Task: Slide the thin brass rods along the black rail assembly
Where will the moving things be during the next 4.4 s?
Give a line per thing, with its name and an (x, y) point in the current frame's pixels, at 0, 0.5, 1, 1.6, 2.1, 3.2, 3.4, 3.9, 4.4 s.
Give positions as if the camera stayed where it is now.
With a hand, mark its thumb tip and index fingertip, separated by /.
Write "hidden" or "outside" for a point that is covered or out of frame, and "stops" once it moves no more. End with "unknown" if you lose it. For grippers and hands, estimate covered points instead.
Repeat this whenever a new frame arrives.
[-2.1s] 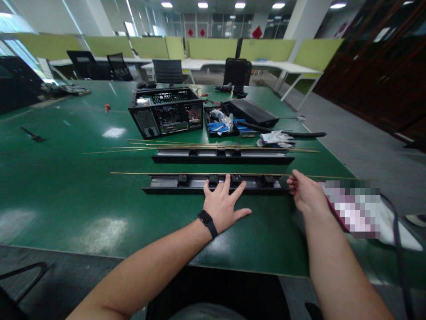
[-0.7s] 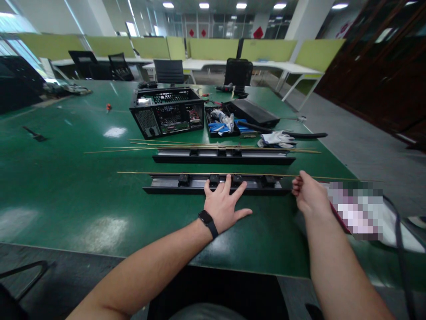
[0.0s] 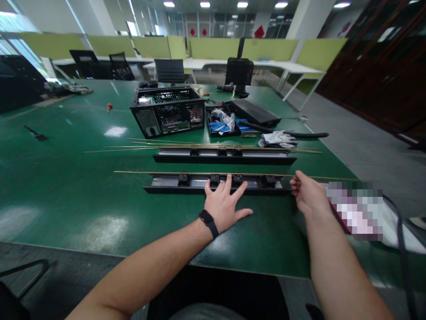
thin brass rod: (236, 174) (226, 174) (240, 175) (231, 175) (226, 175) (234, 175) (234, 175) (221, 174) (220, 174)
right hand: (292, 168)/(296, 176) (282, 167)/(283, 177) (304, 169)/(304, 177) (288, 168)/(291, 176) (288, 169)/(292, 176) (303, 169)/(304, 177) (300, 167)/(301, 177) (284, 168)/(285, 177) (286, 167)/(287, 176)

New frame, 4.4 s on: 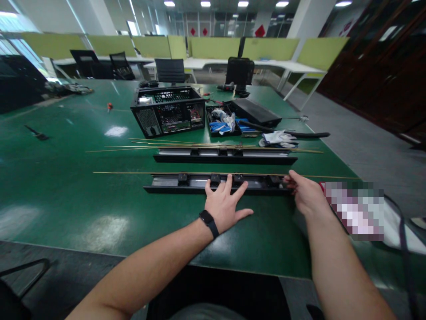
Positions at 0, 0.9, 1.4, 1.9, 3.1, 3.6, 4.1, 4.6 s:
thin brass rod: (221, 174) (237, 174) (221, 174) (219, 175) (235, 174) (242, 175) (231, 174) (227, 174)
right hand: (287, 167)/(287, 176) (306, 170)/(306, 177) (286, 169)/(288, 176) (283, 169)/(285, 177) (291, 169)/(294, 176) (299, 169)/(302, 177) (287, 167)/(287, 175) (281, 168)/(280, 175)

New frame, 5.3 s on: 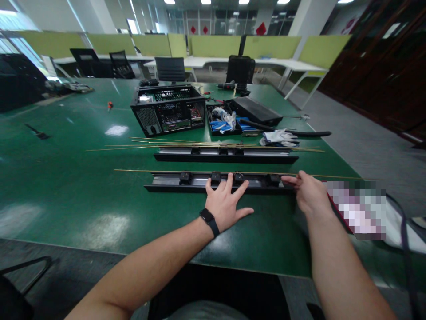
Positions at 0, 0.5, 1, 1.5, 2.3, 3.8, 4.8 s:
thin brass rod: (237, 173) (251, 174) (237, 173) (229, 173) (230, 173) (219, 172) (227, 173)
right hand: (296, 171)/(296, 174) (314, 173)/(316, 175) (293, 171)/(296, 174) (295, 170)/(298, 175) (301, 171)/(304, 176) (285, 166)/(290, 175) (298, 171)/(300, 176)

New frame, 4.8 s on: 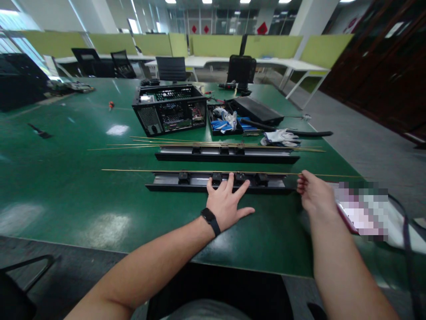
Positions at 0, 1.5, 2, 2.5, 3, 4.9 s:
thin brass rod: (228, 172) (237, 173) (237, 174) (231, 173) (234, 173) (236, 173)
left hand: (254, 208)/(248, 181) (253, 208)/(248, 182) (255, 210)/(248, 183) (254, 214)/(247, 184) (196, 176)/(193, 165) (190, 170)/(192, 173)
right hand: (299, 171)/(301, 176) (310, 177)/(308, 177) (311, 179)/(309, 178) (310, 182)/(309, 178) (309, 182)/(309, 179) (316, 180)/(317, 178)

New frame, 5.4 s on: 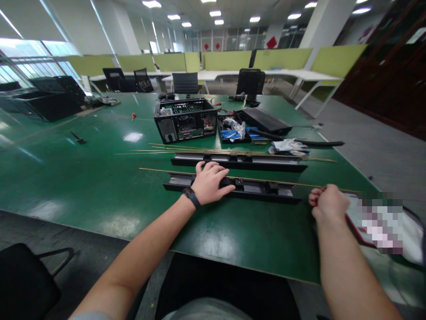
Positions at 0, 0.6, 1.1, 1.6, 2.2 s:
left hand: (232, 186)/(230, 174) (247, 189)/(246, 181) (253, 190)/(249, 182) (261, 192)/(256, 180) (280, 191)/(272, 185)

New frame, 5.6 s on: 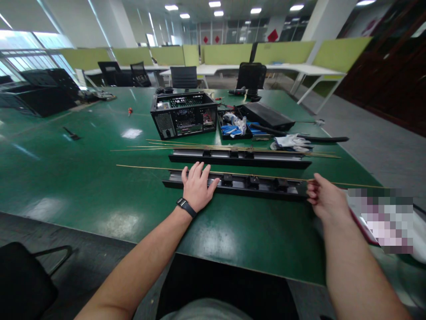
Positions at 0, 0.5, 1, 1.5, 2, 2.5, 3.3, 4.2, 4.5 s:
thin brass rod: (234, 174) (227, 173) (220, 173) (215, 173) (226, 173) stops
left hand: (215, 177)/(211, 166) (216, 178)/(211, 167) (216, 178)/(211, 166) (216, 178)/(211, 166) (216, 178)/(212, 166) (216, 178)/(211, 166) (271, 185)/(266, 180) (262, 200)/(264, 182) (270, 205)/(269, 182)
right hand: (311, 174)/(311, 181) (311, 177)/(313, 182) (308, 177)/(309, 182) (306, 177)/(309, 180) (325, 180)/(331, 184) (314, 178)/(318, 183) (315, 177)/(319, 183) (323, 180)/(327, 184) (318, 176)/(323, 182)

